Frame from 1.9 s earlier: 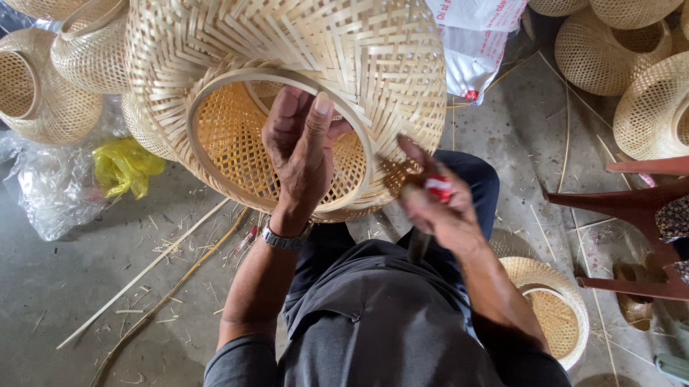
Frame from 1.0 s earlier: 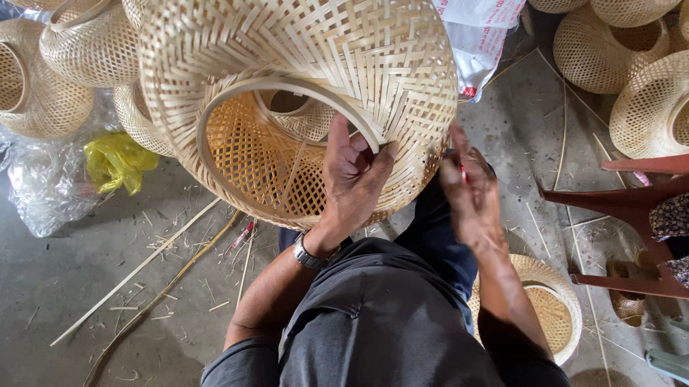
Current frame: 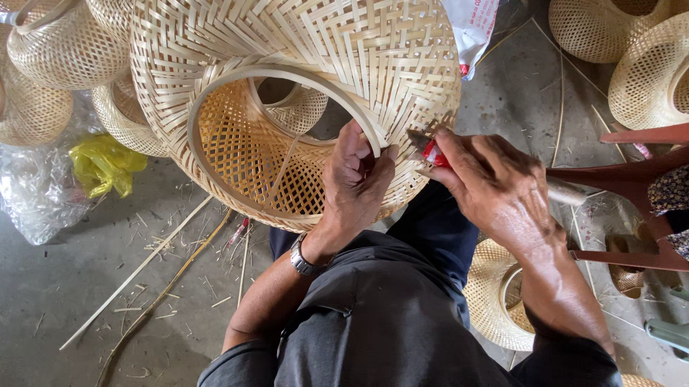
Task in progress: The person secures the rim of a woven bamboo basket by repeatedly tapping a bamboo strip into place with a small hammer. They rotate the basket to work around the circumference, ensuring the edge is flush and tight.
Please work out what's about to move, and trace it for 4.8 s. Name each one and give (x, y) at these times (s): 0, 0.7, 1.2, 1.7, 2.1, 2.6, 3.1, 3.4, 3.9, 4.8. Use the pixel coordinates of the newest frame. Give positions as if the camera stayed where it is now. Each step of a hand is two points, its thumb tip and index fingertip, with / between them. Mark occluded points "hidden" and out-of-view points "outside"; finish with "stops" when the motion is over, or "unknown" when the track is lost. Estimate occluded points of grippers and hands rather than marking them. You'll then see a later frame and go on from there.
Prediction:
knife with a round handle: (490, 168) (495, 159) (496, 161) (490, 166) (493, 166) (485, 171) (487, 172) (481, 169) (468, 168) (451, 146)
small red and white glue bottle: (435, 153) (431, 137) (427, 139) (419, 147) (418, 147) (409, 148) (407, 145) (403, 148) (396, 149) (442, 133)
left hand: (394, 151)/(382, 115) (392, 152)/(382, 115) (392, 154)/(384, 118) (395, 154)/(389, 122) (395, 154)/(390, 118) (388, 150)/(378, 110) (392, 151)/(387, 118) (385, 147)/(378, 107) (376, 147)/(369, 105) (369, 131)/(366, 110)
right hand: (430, 175)/(441, 133) (425, 160)/(440, 123) (420, 162)/(433, 128) (418, 174)/(426, 140) (419, 173)/(425, 141) (417, 164)/(416, 133) (421, 170)/(417, 136) (417, 169)/(409, 132) (418, 169)/(404, 135) (432, 145)/(442, 116)

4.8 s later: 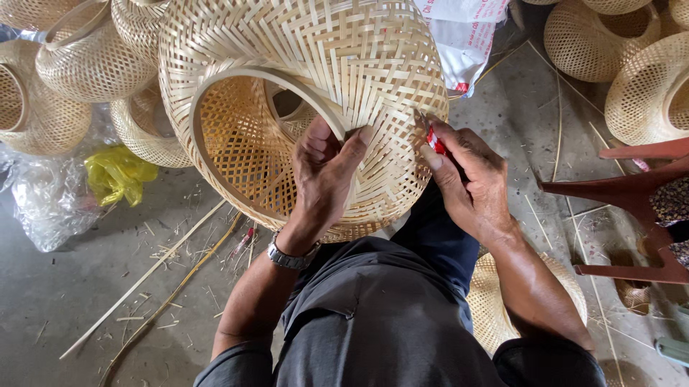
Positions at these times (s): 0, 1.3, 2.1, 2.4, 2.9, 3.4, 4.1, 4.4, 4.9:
woven bamboo basket: (303, 102) (294, 97) (289, 97) (289, 96) (293, 95) (286, 98) (308, 107) stops
knife with a round handle: (444, 154) (446, 176) (434, 166) (434, 165) (436, 179) (439, 191) (437, 207) (439, 211) (449, 203)
small red and white glue bottle: (435, 141) (455, 147) (440, 165) (439, 165) (469, 138) (454, 148) (455, 168) (455, 169) (440, 171)
left hand: (364, 137)/(361, 118) (348, 119)/(355, 99) (337, 119)/(346, 92) (338, 121)/(343, 91) (328, 114)/(346, 82) (381, 147)/(365, 79) (385, 160)/(363, 97) (388, 171)/(367, 101) (387, 169)/(371, 104)
right hand: (426, 153)/(434, 125) (411, 159)/(450, 101) (388, 168)/(405, 134) (387, 168)/(405, 136) (429, 129)/(458, 87) (420, 144)/(442, 99) (425, 159)/(450, 126) (427, 159)/(449, 126) (460, 183)/(456, 164)

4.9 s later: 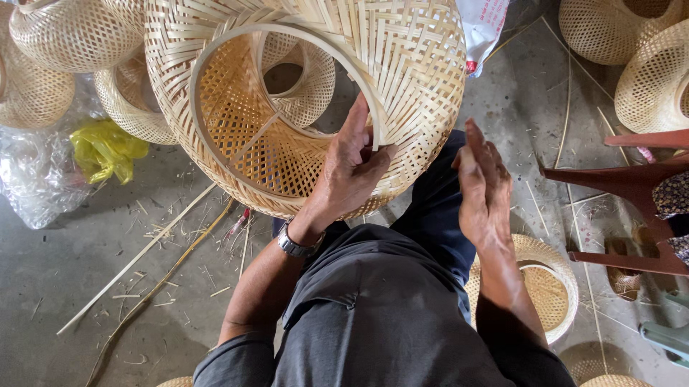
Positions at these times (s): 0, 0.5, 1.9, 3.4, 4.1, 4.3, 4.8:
woven bamboo basket: (305, 81) (296, 79) (282, 77) (270, 75) (273, 73) (268, 72) (265, 71)
knife with a round handle: (451, 185) (465, 175) (479, 166) (472, 171) (452, 152) (465, 158) (473, 162)
small red and white glue bottle: (443, 151) (427, 154) (429, 136) (408, 135) (400, 131) (404, 137) (399, 133)
left hand: (388, 147)/(373, 76) (391, 145)/(375, 80) (398, 145)/(381, 86) (386, 142)/(369, 76) (385, 135)/(370, 75) (384, 134)/(369, 74) (386, 128)/(369, 74)
right hand: (464, 163)/(460, 144) (431, 166)/(442, 132) (427, 150)/(439, 126) (411, 151)/(418, 124) (417, 148)/(414, 115) (413, 152)/(416, 121) (421, 156)/(412, 119)

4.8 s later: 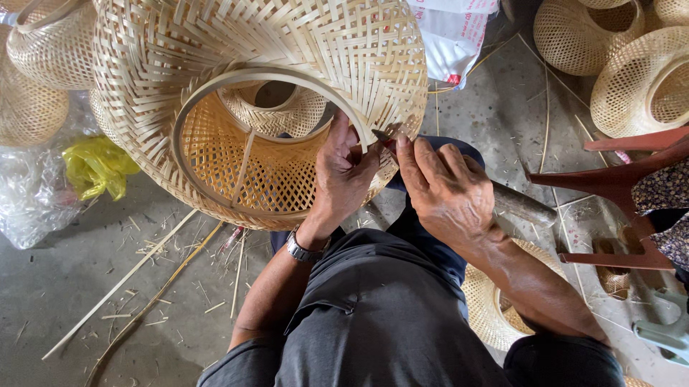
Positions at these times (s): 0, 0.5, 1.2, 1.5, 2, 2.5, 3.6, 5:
woven bamboo basket: (261, 92) (258, 92) (254, 91) (253, 92) (262, 91) (256, 89) (262, 91) (298, 102)
knife with a round handle: (463, 175) (455, 174) (442, 171) (437, 165) (438, 163) (433, 162) (458, 144) (442, 189)
small red and white glue bottle: (392, 148) (389, 144) (384, 137) (381, 138) (378, 136) (377, 138) (393, 129) (446, 160)
left hand: (379, 144)/(361, 93) (381, 141)/(342, 84) (374, 140)/(341, 84) (369, 143)/(343, 87) (360, 150)/(347, 93) (362, 147)/(345, 95) (355, 148)/(336, 92) (372, 151)/(356, 117)
right hand: (413, 170)/(404, 136) (411, 164)/(405, 129) (400, 160)/(400, 123) (403, 163)/(394, 125) (402, 163)/(392, 122) (399, 159)/(388, 125) (387, 141)/(377, 115) (404, 165)/(436, 107)

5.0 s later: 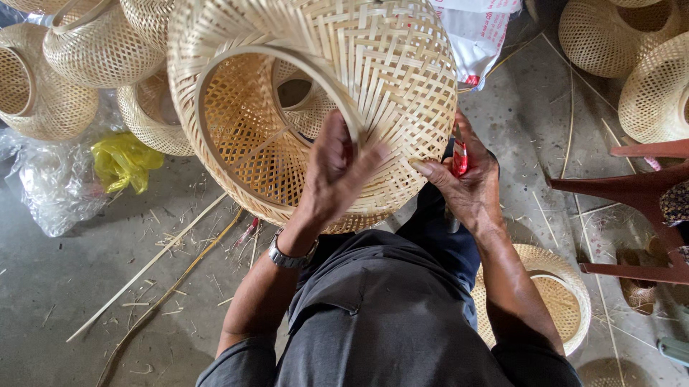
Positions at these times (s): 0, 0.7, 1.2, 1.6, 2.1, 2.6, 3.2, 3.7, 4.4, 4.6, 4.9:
woven bamboo basket: (312, 97) (314, 98) (318, 98) (307, 100) (267, 99) (280, 102) (282, 102) (276, 103) (276, 101) (275, 99) (267, 98)
knife with a round handle: (454, 188) (452, 206) (454, 210) (441, 201) (421, 187) (444, 175) (440, 177) (442, 186) (452, 170) (456, 153) (439, 168)
small red and white glue bottle: (460, 159) (456, 178) (459, 179) (438, 177) (408, 173) (406, 179) (397, 183) (406, 180) (409, 149) (418, 149) (432, 149)
left hand: (384, 147)/(370, 113) (387, 158)/(372, 112) (369, 144)/(380, 117) (380, 137)/(383, 109) (360, 127)/(360, 99) (353, 124)/(357, 94) (357, 127)/(359, 96) (343, 119)/(347, 92) (348, 121)/(351, 92) (346, 123)/(346, 92) (366, 135)/(334, 88)
right hand: (416, 163)/(451, 105) (416, 180)/(448, 133) (421, 181)/(450, 133) (466, 167)/(469, 136) (396, 185)/(412, 136) (383, 197)/(383, 133) (379, 195)/(376, 142) (397, 185)/(379, 154) (408, 155)/(379, 135) (439, 131)/(444, 99) (418, 157)/(438, 113)

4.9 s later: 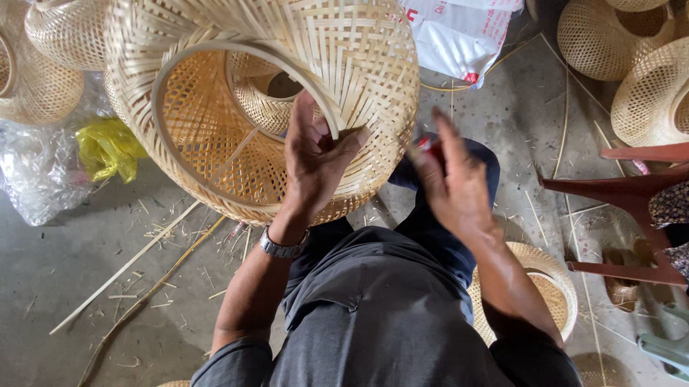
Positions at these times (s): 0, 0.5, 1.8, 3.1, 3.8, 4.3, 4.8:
woven bamboo basket: (263, 90) (252, 88) (260, 71) (259, 72) (264, 65) (219, 63) (272, 75)
knife with a round handle: (436, 167) (407, 175) (425, 167) (466, 160) (420, 160) (414, 155) (432, 162)
small red and white glue bottle: (430, 147) (393, 157) (410, 146) hidden (409, 143) (402, 136) (413, 133)
left hand: (363, 131)/(332, 81) (363, 135)/(330, 93) (362, 123)/(319, 81) (343, 111)/(306, 66) (347, 107)/(313, 67) (355, 117)/(312, 76) (358, 114)/(324, 72)
right hand: (415, 155)/(436, 111) (379, 170)/(406, 110) (396, 154)/(425, 100) (471, 109)/(485, 73) (390, 155)/(433, 83) (381, 150)/(417, 80) (390, 150)/(391, 107)

